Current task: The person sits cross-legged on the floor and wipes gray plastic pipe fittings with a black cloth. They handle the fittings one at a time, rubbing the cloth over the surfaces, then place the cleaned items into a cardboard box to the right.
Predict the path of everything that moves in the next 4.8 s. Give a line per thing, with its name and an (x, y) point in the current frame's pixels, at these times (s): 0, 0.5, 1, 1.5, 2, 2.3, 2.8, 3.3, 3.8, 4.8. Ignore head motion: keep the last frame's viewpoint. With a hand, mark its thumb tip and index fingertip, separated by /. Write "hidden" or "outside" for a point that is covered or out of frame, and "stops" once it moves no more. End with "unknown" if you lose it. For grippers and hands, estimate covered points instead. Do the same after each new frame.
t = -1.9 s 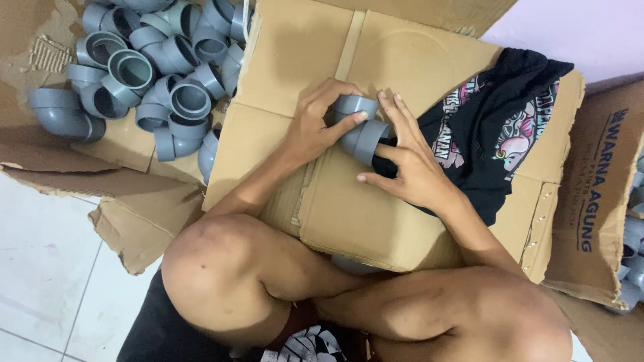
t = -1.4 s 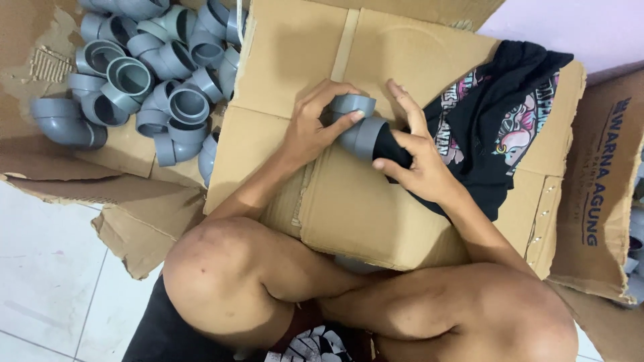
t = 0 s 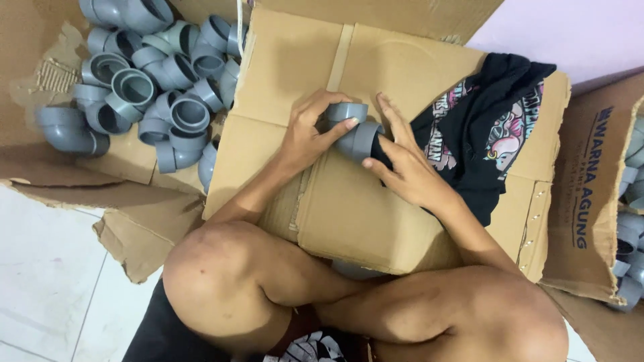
black cloth with colorful print: (475, 136) (474, 137) (474, 141) (477, 139) (476, 140) (475, 141) (474, 139) (477, 138) (478, 139) (486, 143)
left hand: (358, 119)/(353, 102) (357, 120)/(354, 103) (357, 121)/(355, 103) (358, 119)/(352, 102) (360, 123)/(357, 104) (362, 126)/(358, 105) (358, 126)/(356, 105) (359, 127)/(357, 106) (358, 128)/(354, 108) (373, 131)/(358, 109)
right hand: (361, 159)/(356, 132) (358, 177)/(368, 170) (371, 168)/(361, 159) (358, 172)/(359, 157) (367, 165)/(367, 168) (389, 148)/(361, 147) (367, 170)/(366, 170) (352, 189)/(368, 165) (354, 189)/(371, 160) (359, 166)/(370, 146)

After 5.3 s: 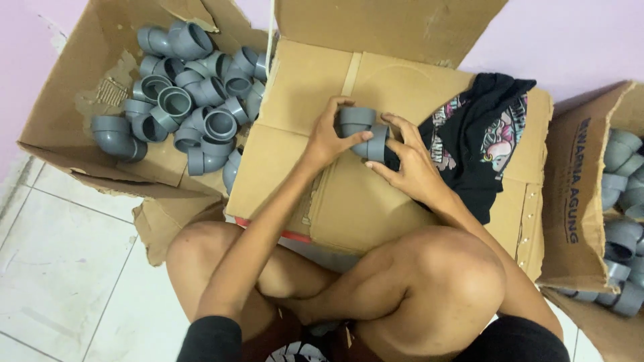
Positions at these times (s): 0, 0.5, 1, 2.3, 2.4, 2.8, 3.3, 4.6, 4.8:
left hand: (371, 134)/(352, 100) (373, 120)/(363, 106) (381, 126)/(365, 113) (378, 129)/(358, 118) (378, 128)/(360, 114) (375, 121)/(364, 104) (373, 118)/(370, 97) (376, 123)/(377, 108) (376, 122)/(377, 109)
right hand: (367, 164)/(382, 150) (361, 171)/(374, 152) (403, 146)/(376, 135) (367, 170)/(368, 157) (364, 175)/(374, 157) (371, 163)/(371, 151) (364, 178)/(376, 167) (364, 184)/(379, 174) (373, 171)/(381, 171)

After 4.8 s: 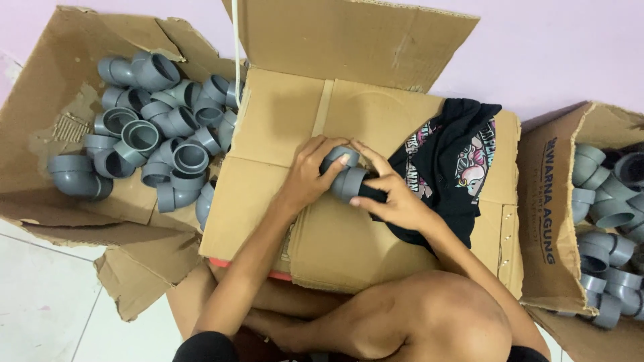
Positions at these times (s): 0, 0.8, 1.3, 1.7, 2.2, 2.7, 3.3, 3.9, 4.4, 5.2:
gray plastic elbow pipe fitting: (344, 173) (342, 171) (345, 168) (346, 169) (341, 157) (340, 163) (628, 261) outside (624, 225) hidden
left hand: (348, 155)/(349, 140) (347, 154)/(342, 147) (341, 150)/(328, 151) (353, 181)/(328, 127) (346, 156)/(328, 137) (340, 155)/(329, 137) (572, 222)/(562, 187) (595, 241)/(608, 204) (607, 240)/(601, 207) (288, 189)/(283, 189)
right hand: (348, 204)/(357, 202) (347, 202)/(348, 194) (351, 192)/(358, 163) (369, 171)/(366, 160) (353, 191)/(350, 187) (371, 199)/(379, 188) (599, 249)/(634, 221) (637, 241)/outside (628, 210)/(642, 206) (343, 198)/(333, 168)

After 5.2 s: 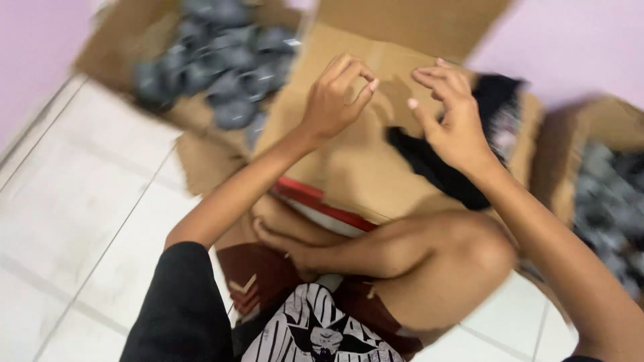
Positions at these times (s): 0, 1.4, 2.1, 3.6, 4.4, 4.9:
gray plastic elbow pipe fitting: (252, 82) (292, 68) (420, 85) stops
black cloth with colorful print: (478, 146) (478, 146) (488, 136) (500, 131) stops
left hand: (376, 81)/(370, 82) (282, 51)/(278, 38) (429, 88)/(432, 54) (434, 94)/(426, 62) (430, 88)/(428, 57) (428, 86)/(429, 57)
right hand: (413, 102)/(412, 77) (312, 66)/(305, 61) (422, 159)/(421, 143) (437, 109)/(440, 115) (424, 120)/(422, 124) (422, 123)/(414, 122)

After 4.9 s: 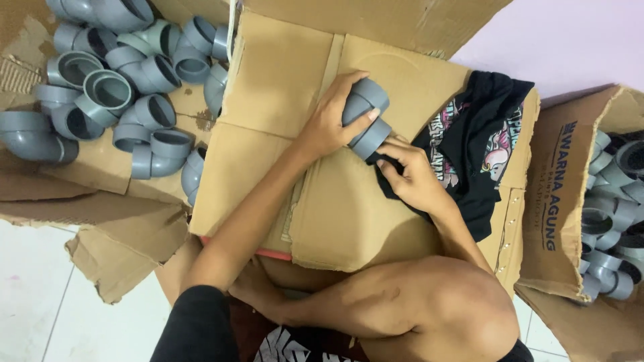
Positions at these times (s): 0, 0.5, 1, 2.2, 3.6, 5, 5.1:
gray plastic elbow pipe fitting: (366, 118) (364, 120) (366, 120) (365, 131) (364, 129) (356, 140) (353, 144)
black cloth with colorful print: (470, 149) (467, 153) (462, 152) (464, 153) (460, 154) (466, 170) (468, 178)
left hand: (376, 112)/(369, 71) (374, 109)/(373, 70) (372, 108)/(373, 70) (368, 113)/(377, 91) (370, 111)/(378, 87) (362, 121)/(355, 101) (357, 125)/(348, 106)
right hand: (378, 158)/(368, 161) (380, 158)/(372, 161) (392, 151)/(381, 135) (367, 178)/(368, 178) (368, 170)/(372, 173) (369, 182)/(357, 169) (368, 185)/(360, 174)

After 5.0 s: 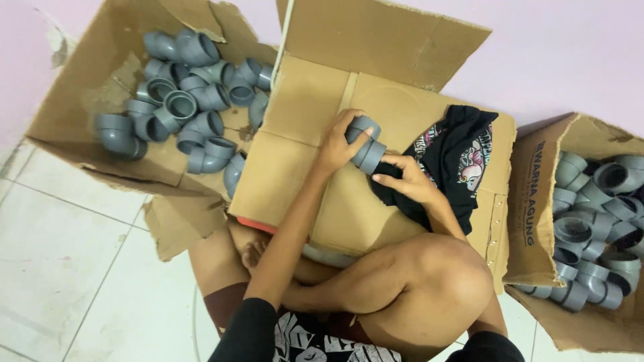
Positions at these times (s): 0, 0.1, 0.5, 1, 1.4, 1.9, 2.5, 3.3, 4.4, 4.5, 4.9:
gray plastic elbow pipe fitting: (365, 144) (362, 146) (359, 156) (365, 153) (365, 158) (365, 157) (363, 152) (367, 143) (362, 163) stops
black cloth with colorful print: (448, 164) (448, 168) (446, 173) (452, 172) (449, 179) (448, 177) (443, 179) (447, 171) (443, 167) stops
left hand: (370, 130)/(365, 115) (366, 132)/(360, 118) (361, 143)/(346, 139) (362, 141)/(348, 145) (363, 142)/(350, 143) (362, 140)/(361, 120) (373, 141)/(375, 114) (373, 126)/(357, 130) (367, 131)/(347, 153) stops
right hand: (374, 177)/(365, 165) (373, 178)/(367, 168) (371, 175)/(368, 167) (381, 168)/(383, 166) (380, 174)/(381, 172) (365, 189)/(366, 186) (354, 182)/(362, 185) (364, 164)/(369, 157) (376, 163)/(379, 173) (378, 164)/(378, 169) (380, 169)/(378, 171)

